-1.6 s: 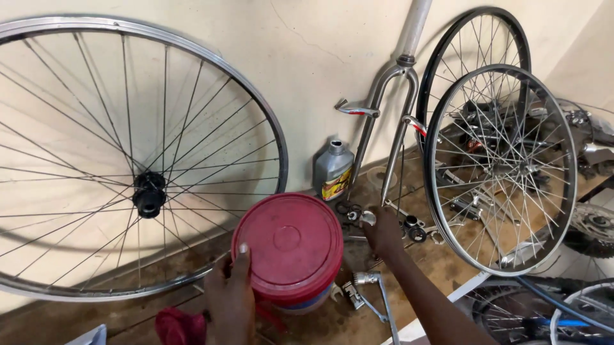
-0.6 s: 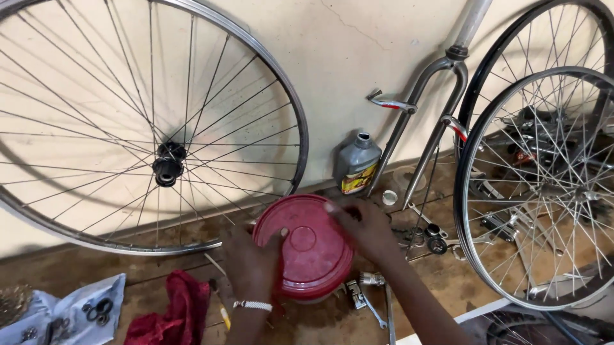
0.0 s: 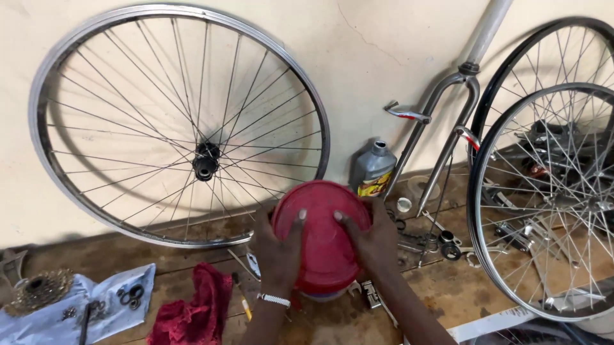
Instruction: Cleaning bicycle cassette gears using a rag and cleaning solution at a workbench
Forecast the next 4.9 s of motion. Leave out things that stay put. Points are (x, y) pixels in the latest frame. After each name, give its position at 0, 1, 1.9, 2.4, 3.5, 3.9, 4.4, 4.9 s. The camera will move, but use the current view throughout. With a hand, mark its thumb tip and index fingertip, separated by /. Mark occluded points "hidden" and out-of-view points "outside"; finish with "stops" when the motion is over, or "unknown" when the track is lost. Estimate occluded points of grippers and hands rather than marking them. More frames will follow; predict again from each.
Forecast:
red plastic grease bucket: (323, 264) (319, 252) stops
round red bucket lid: (321, 235) (412, 280) stops
silver-rimmed bicycle wheel with black hub: (205, 157) (205, 157) (205, 157) (205, 157) (200, 158) (199, 158) (195, 159) (171, 167)
left hand: (302, 210)/(284, 204) (273, 241)/(273, 230) (252, 253)/(254, 241) (227, 250)/(241, 251) (135, 148)/(145, 142) (135, 147)/(147, 141) (126, 157)/(137, 140) (104, 170)/(100, 161)
right hand: (337, 212)/(357, 200) (379, 224)/(370, 216) (310, 230)/(295, 235) (300, 228)/(290, 221) (166, 202)/(181, 181) (163, 186)/(177, 178) (185, 204)/(188, 184) (175, 206)/(172, 191)

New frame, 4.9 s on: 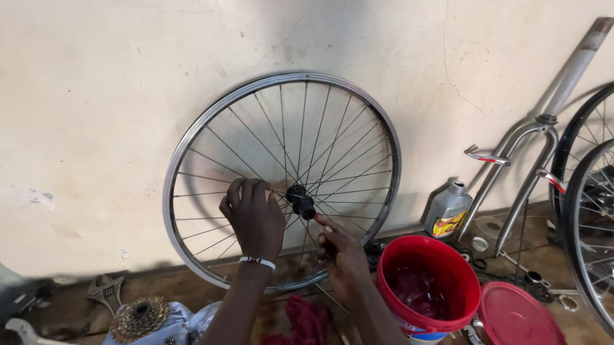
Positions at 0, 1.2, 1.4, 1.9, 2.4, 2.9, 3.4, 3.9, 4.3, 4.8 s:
silver-rimmed bicycle wheel with black hub: (298, 197) (303, 195) (303, 194) (305, 191) (307, 191) (308, 190) (310, 189) (310, 190) (312, 190) (317, 191)
left hand: (271, 197)/(271, 189) (270, 211)/(271, 178) (266, 198)/(268, 175) (190, 198)/(189, 207) (230, 111)/(219, 107) (239, 106)/(226, 104) (239, 107)/(227, 103) (241, 108)/(228, 104) (244, 107)/(231, 104) (235, 118)/(228, 121)
right hand: (327, 230)/(317, 218) (313, 238)/(316, 222) (322, 235)/(320, 219) (328, 233)/(321, 216) (321, 247)/(323, 209) (326, 251)/(313, 208) (310, 232)/(309, 214) (314, 237)/(310, 206) (294, 234)/(308, 209) (417, 257)/(413, 250)

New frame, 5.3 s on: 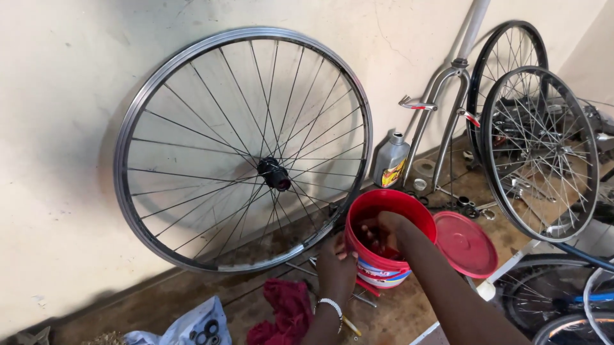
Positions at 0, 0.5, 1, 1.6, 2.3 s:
left hand: (354, 251)/(345, 232) (304, 279)/(306, 272) outside outside outside
right hand: (365, 226)/(365, 228) (366, 206)/(356, 199) outside outside outside

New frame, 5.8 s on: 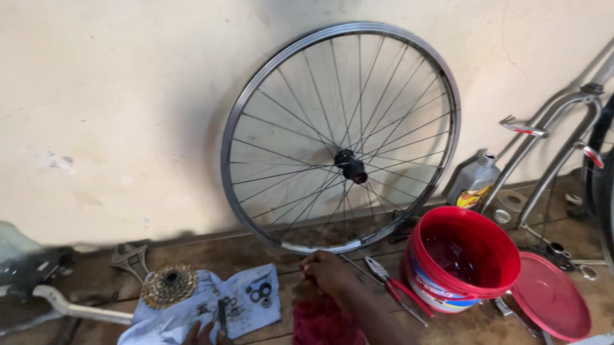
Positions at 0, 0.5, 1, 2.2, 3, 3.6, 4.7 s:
right hand: (306, 267)/(302, 269) (241, 306)/(231, 300) (230, 303)/(224, 300) (246, 317)/(229, 314) (230, 334)/(219, 318) (302, 260)/(298, 246) (368, 204)/(371, 180)

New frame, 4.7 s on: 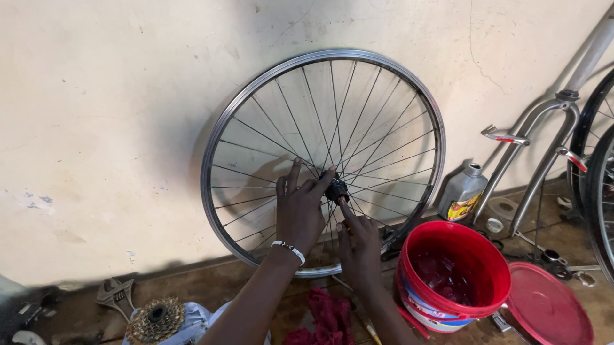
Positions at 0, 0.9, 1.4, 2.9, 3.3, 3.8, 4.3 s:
right hand: (341, 225)/(343, 200) (329, 229)/(342, 199) (329, 229)/(340, 199) (333, 232)/(344, 201) (338, 228)/(346, 202) (328, 242)/(338, 201) (324, 233)/(341, 199)

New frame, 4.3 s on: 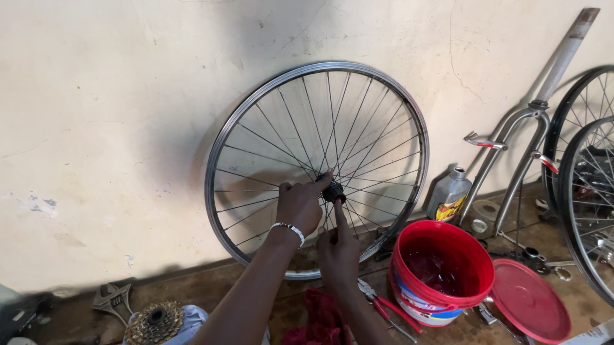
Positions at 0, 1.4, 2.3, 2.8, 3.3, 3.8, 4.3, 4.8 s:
left hand: (305, 206)/(333, 173) (415, 241)/(405, 237) (420, 242)/(412, 236) (359, 287)/(366, 297) outside outside stops
right hand: (324, 231)/(340, 199) (427, 259)/(414, 257) (430, 259)/(419, 255) (411, 263)/(404, 250) (211, 339)/(207, 335) (190, 341)/outside (191, 340)/(184, 339) outside/(184, 339)

